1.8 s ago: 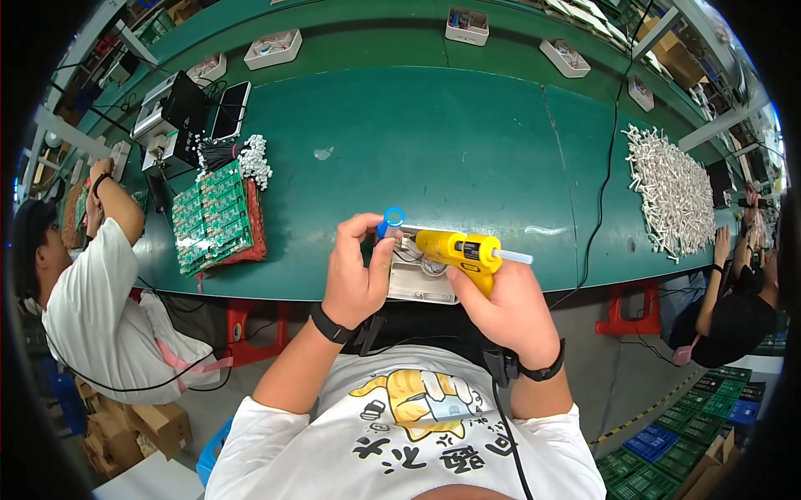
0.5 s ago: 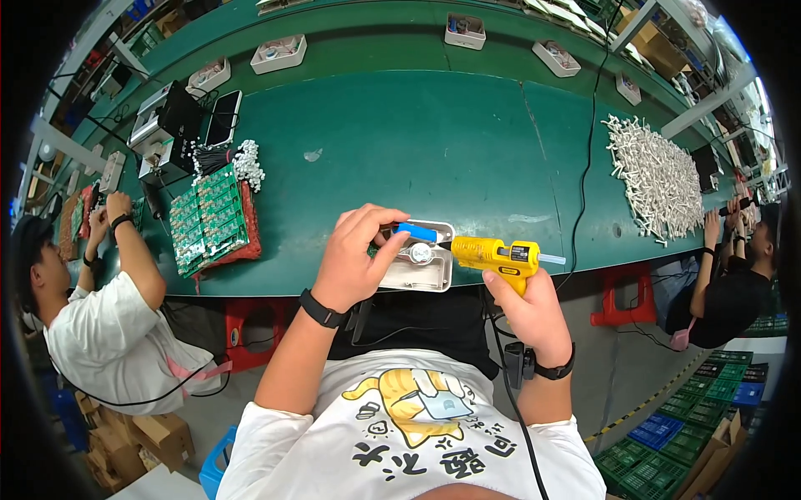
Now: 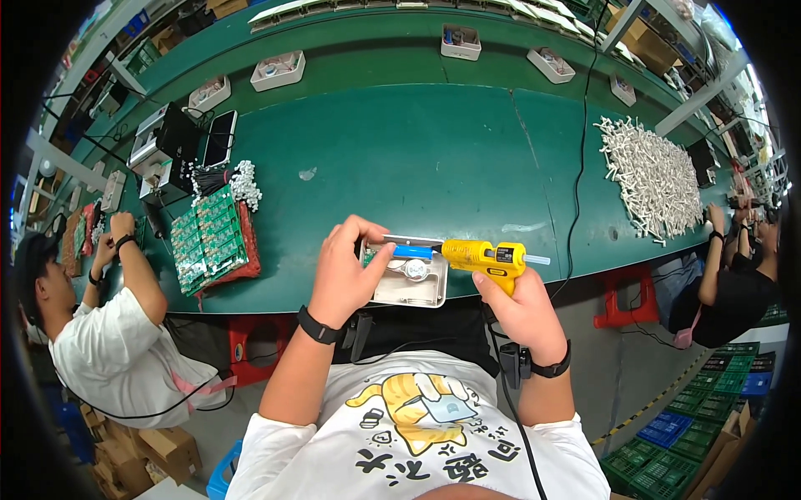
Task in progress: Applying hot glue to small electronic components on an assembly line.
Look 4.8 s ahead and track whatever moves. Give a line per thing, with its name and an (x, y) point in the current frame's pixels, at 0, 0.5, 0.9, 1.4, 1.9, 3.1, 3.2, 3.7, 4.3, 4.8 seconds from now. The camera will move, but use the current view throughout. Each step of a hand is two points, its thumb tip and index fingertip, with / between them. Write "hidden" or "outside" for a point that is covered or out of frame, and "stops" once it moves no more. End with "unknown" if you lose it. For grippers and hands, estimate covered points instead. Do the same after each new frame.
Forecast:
yellow hot glue gun: (486, 259) (494, 269) (490, 270) (455, 267) (527, 218) (548, 213) (546, 213) (546, 210) (549, 206) (559, 210)
white plastic housing with electronics: (408, 274) (404, 260) (397, 262) (391, 266) (390, 250) (479, 32) stops
white plastic housing with electronics: (278, 70) (278, 70) (278, 70) (278, 70) (278, 70) (329, 57) (325, 57) (335, 56) (338, 53) (426, 232)
blue cylindrical battery: (413, 251) (412, 251) (411, 253) (461, 30) stops
left hand: (389, 247)/(388, 236) (388, 250)/(392, 240) (382, 258)/(392, 242) (375, 272)/(393, 242) (362, 245)/(373, 222) (330, 74)/(305, 71) (328, 72)/(304, 66) (344, 81)/(333, 62) (335, 64)/(320, 69) (395, 264)/(384, 257)
right hand: (478, 278)/(475, 269) (483, 287)/(481, 275) (477, 292)/(474, 281) (446, 287)/(447, 279) (510, 236)/(500, 230) (541, 223)/(528, 221) (539, 222)/(526, 220) (538, 218)/(525, 217) (543, 216)/(529, 216) (552, 217)/(539, 215)

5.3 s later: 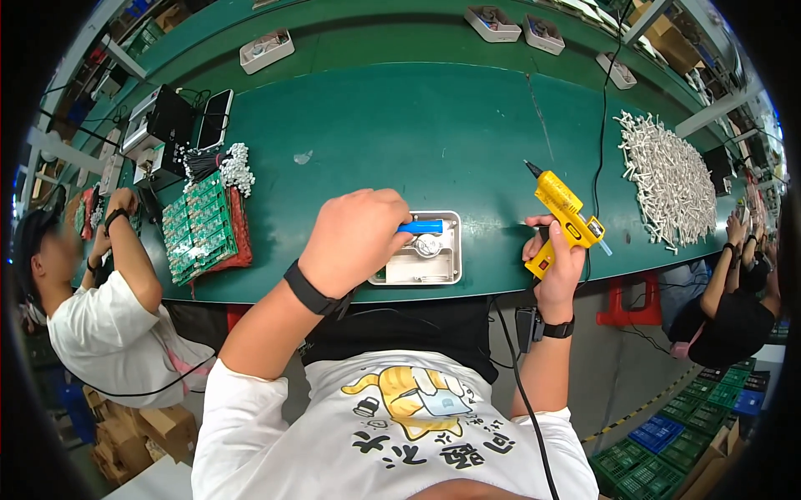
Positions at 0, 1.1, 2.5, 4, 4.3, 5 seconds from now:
yellow hot glue gun: (566, 217) (469, 238) (507, 241) (520, 218) stops
white plastic housing with electronics: (417, 249) (421, 254) (420, 250) (446, 221) stops
blue cylindrical battery: (421, 226) (414, 211) (427, 230) (460, 194) (452, 190) (450, 200)
left hand: (406, 234)/(398, 228) (393, 215)/(394, 201) (405, 224)/(406, 214) (437, 206)/(431, 198) (430, 200)/(431, 193) (421, 201)/(433, 195)
right hand: (555, 224)/(543, 220) (461, 262)/(458, 259) (494, 259)/(493, 256) (514, 246)/(519, 233) (512, 244)/(514, 234) (513, 244)/(515, 224)

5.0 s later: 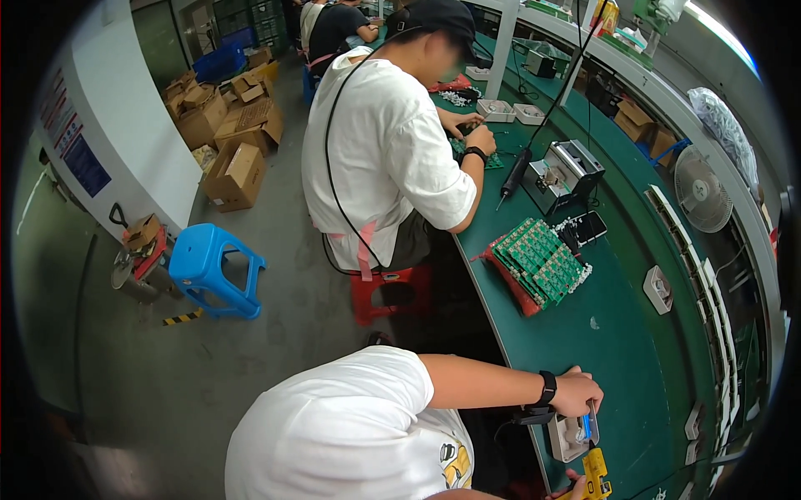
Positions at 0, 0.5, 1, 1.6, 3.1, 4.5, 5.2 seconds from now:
yellow hot glue gun: (596, 472) (592, 483) (592, 452) (596, 446) (602, 495) (614, 486) (616, 484)
white plastic housing with electronics: (573, 431) (569, 440) (584, 431) (586, 430) (685, 378) stops
white plastic housing with electronics: (657, 289) (657, 289) (657, 289) (657, 289) (679, 330) (565, 418) (565, 418)
blue cylindrical battery: (586, 426) (582, 435) (690, 368) stops
left hand: (584, 410)/(588, 415) (576, 420)/(584, 422) (567, 404)/(586, 410) (567, 403)/(586, 408) (663, 328)/(670, 319) (574, 397)/(566, 392) (556, 408)/(562, 400)
right hand: (583, 476)/(586, 471) (583, 482)/(587, 477) (582, 454)/(578, 449) (586, 446)/(580, 445) (595, 494)/(588, 485) (601, 494)/(596, 487) (602, 492)/(598, 488)

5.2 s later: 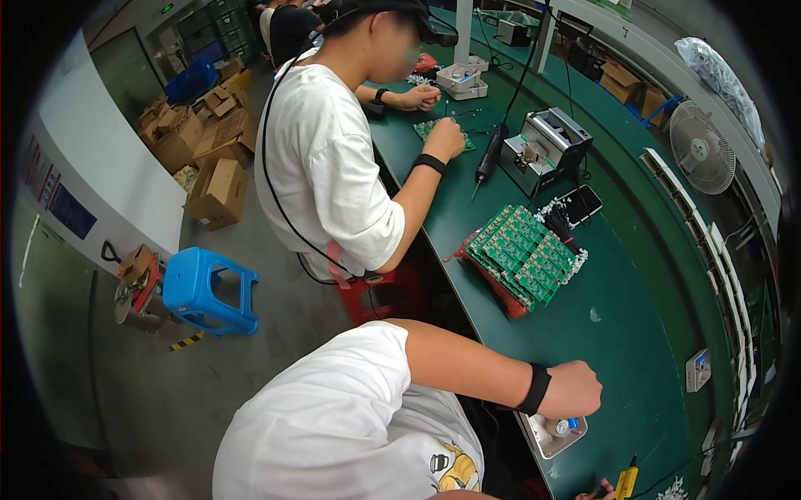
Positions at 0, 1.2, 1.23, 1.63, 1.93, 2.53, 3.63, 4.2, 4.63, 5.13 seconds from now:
yellow hot glue gun: (626, 482) (625, 488) (625, 488) (625, 491) (625, 491) (591, 459) (591, 463) stops
blue cylindrical battery: (572, 422) (581, 419) (581, 419) (585, 419) (582, 414) (565, 388) (571, 407) (574, 411) (568, 407) (565, 408)
left hand: (558, 410)/(563, 402) (568, 428)/(579, 410) (567, 428)/(578, 410) (570, 427)/(580, 410) (570, 421)/(581, 404) (553, 396)/(563, 379) (563, 408)/(571, 397) (567, 407)/(569, 399) (571, 396)/(576, 388) (568, 402)/(568, 390)
right hand: (611, 492)/(607, 487) (608, 498)/(604, 495) (612, 495)/(605, 494) (613, 499)/(601, 499) (610, 494)/(616, 489) (583, 463)/(584, 454) (579, 460)/(580, 457) stops

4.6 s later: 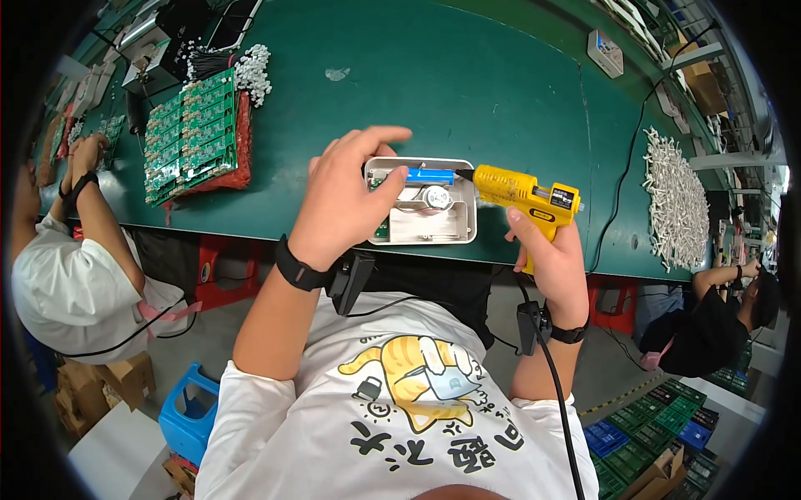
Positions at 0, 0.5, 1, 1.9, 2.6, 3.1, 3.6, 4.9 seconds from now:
yellow hot glue gun: (528, 196) (531, 204) (530, 219) (478, 192) (588, 208) (585, 201) (566, 105) (534, 81)
white plastic housing with electronics: (423, 201) (427, 202) (426, 199) (417, 196) (462, 87) outside stops
blue cylindrical battery: (428, 176) (430, 170) (436, 167) outside stops
left hand: (405, 170)/(402, 155) (414, 176)/(400, 166) (409, 176)/(406, 167) (381, 184)/(407, 161) (398, 72)/(405, 70) (431, 79)/(434, 70) (455, 108)/(459, 97) (467, 70)/(453, 67)
right hand: (512, 211)/(509, 206) (509, 222)/(511, 211) (510, 234)/(510, 221) (463, 215)/(463, 198) (582, 221)/(567, 215) (579, 215)/(563, 210) (577, 106)/(556, 108) (535, 81)/(522, 86)

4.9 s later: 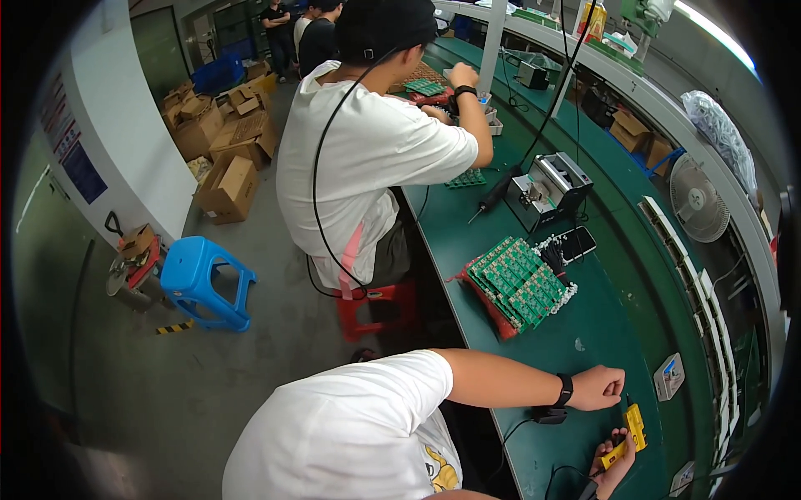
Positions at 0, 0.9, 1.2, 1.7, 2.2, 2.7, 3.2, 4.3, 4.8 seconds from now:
left hand: (615, 400)/(613, 393) (606, 411)/(607, 402) (606, 411)/(606, 404) (602, 414)/(603, 407) (602, 413)/(603, 406) (615, 417)/(612, 411) (615, 375)/(599, 375) (603, 404)/(590, 393) (599, 418)/(589, 406)

